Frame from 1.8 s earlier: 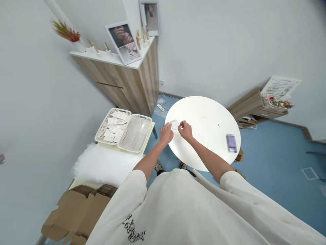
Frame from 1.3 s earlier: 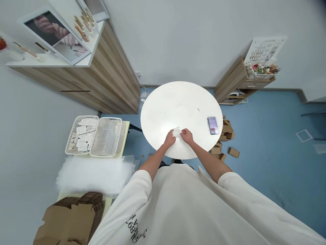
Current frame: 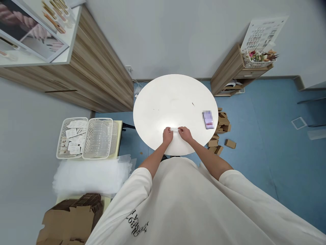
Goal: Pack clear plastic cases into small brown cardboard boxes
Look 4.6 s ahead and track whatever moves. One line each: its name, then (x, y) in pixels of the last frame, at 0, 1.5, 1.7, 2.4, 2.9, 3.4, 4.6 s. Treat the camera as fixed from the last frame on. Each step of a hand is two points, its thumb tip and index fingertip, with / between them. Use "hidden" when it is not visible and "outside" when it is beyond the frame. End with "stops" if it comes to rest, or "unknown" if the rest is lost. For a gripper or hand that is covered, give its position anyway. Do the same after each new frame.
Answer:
left hand: (171, 132)/(171, 129) (172, 130)/(170, 128) (172, 135)/(171, 130) (173, 138)/(172, 132) (170, 135)/(169, 130) (152, 136)/(151, 131) (73, 139)/(71, 137)
right hand: (180, 131)/(178, 129) (180, 131)/(178, 131) (180, 129)/(177, 128) (181, 135)/(178, 132) (181, 132)/(179, 128) (162, 129)/(159, 127) (86, 137)/(84, 137)

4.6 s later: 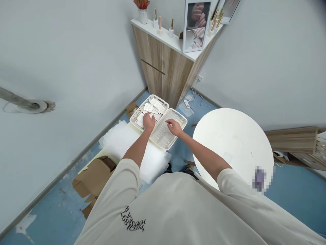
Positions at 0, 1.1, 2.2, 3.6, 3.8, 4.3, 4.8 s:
white card of press-on nails: hidden hidden (182, 119) (229, 167) (227, 166) stops
left hand: (153, 116)/(151, 113) (154, 111)/(147, 106) (183, 123)/(181, 117) (225, 166)/(223, 162) (225, 168)/(222, 164) (223, 164)/(221, 159) (225, 159)/(224, 153)
right hand: (168, 124)/(165, 122) (167, 122)/(164, 121) (189, 127)/(187, 125) (233, 170)/(232, 170) (230, 170)/(228, 169) (232, 170)/(229, 167) (233, 164)/(232, 159)

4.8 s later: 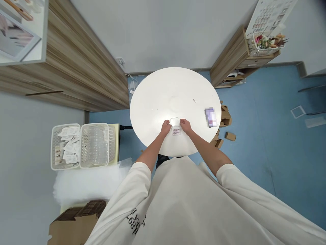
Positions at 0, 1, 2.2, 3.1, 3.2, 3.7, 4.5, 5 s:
clear hinged plastic case: (175, 126) (174, 124) (173, 125) (172, 125) (173, 125) (160, 124) (157, 124) (157, 124)
white card of press-on nails: (176, 130) (174, 125) (173, 125) (173, 125) (173, 125) (160, 125) (157, 124) (157, 124)
left hand: (171, 126)/(170, 121) (171, 129)/(170, 123) (169, 142)/(174, 133) (173, 142)/(176, 131) (173, 141)/(176, 131) (161, 140)/(162, 131) (150, 147)/(156, 136) (157, 164)/(158, 154)
right hand: (181, 124)/(180, 120) (178, 130)/(178, 122) (179, 139)/(176, 129) (178, 137)/(176, 127) (177, 137)/(175, 127) (165, 137)/(162, 127) (164, 143)/(164, 132) (172, 155)/(170, 146)

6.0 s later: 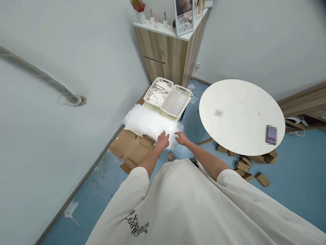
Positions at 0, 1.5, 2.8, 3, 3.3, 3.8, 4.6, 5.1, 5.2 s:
translucent bubble wrap sheet: (154, 125) (194, 129) (221, 129) (222, 130) (228, 132) (222, 129) (217, 130) stops
left hand: (167, 141)/(169, 135) (196, 139)/(198, 134) (225, 142)/(226, 140) (228, 142)/(230, 140) (231, 141)/(232, 139) (229, 137)/(231, 134) (219, 118)/(223, 114) (216, 115)/(220, 112) (216, 114)/(221, 112)
right hand: (176, 137)/(174, 133) (209, 132)/(206, 127) (240, 140)/(234, 135) (244, 142)/(239, 138) (249, 143)/(245, 140) (238, 136)/(234, 132) (232, 132)/(230, 126) stops

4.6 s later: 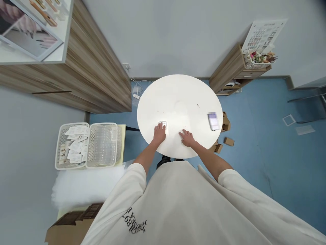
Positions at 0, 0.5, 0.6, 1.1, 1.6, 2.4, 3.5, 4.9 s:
clear hinged plastic case: (162, 125) (163, 125) (163, 126) (171, 126) (181, 127) (180, 128) (180, 129) (180, 131)
white card of press-on nails: (163, 125) (164, 125) (164, 126) (171, 126) (181, 127) (181, 128) (181, 129) hidden
left hand: (163, 134)/(166, 126) (160, 131)/(163, 125) (160, 130)/(164, 124) (168, 131)/(170, 127) (178, 131)/(181, 127) (176, 132)/(180, 125) (176, 131)/(176, 126) (177, 135)/(179, 131)
right hand: (182, 140)/(180, 133) (180, 138)/(179, 131) (182, 139)/(180, 133) (188, 142)/(184, 137) (188, 142)/(185, 139) (188, 142)/(186, 139) (187, 135)/(187, 136) (185, 136)/(181, 131)

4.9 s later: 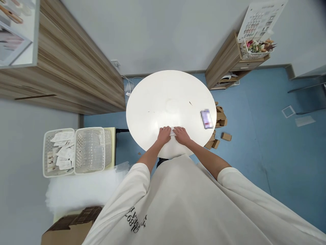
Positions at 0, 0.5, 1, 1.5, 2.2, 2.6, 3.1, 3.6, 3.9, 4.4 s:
left hand: (169, 136)/(171, 131) (169, 142)/(169, 137) (167, 136)/(168, 135) (166, 129)/(167, 127) (170, 135)/(175, 130) (169, 134)/(174, 126) (167, 134)/(169, 123) (159, 132)/(156, 130) (161, 133)/(160, 131) (168, 132)/(169, 132)
right hand: (177, 136)/(173, 132) (174, 141)/(171, 137) (173, 136)/(172, 135) (172, 128)/(171, 126) (178, 132)/(181, 131) (178, 133)/(178, 132) (172, 133)/(171, 129) (169, 135)/(168, 130) (170, 137)/(167, 129) (173, 139)/(170, 130)

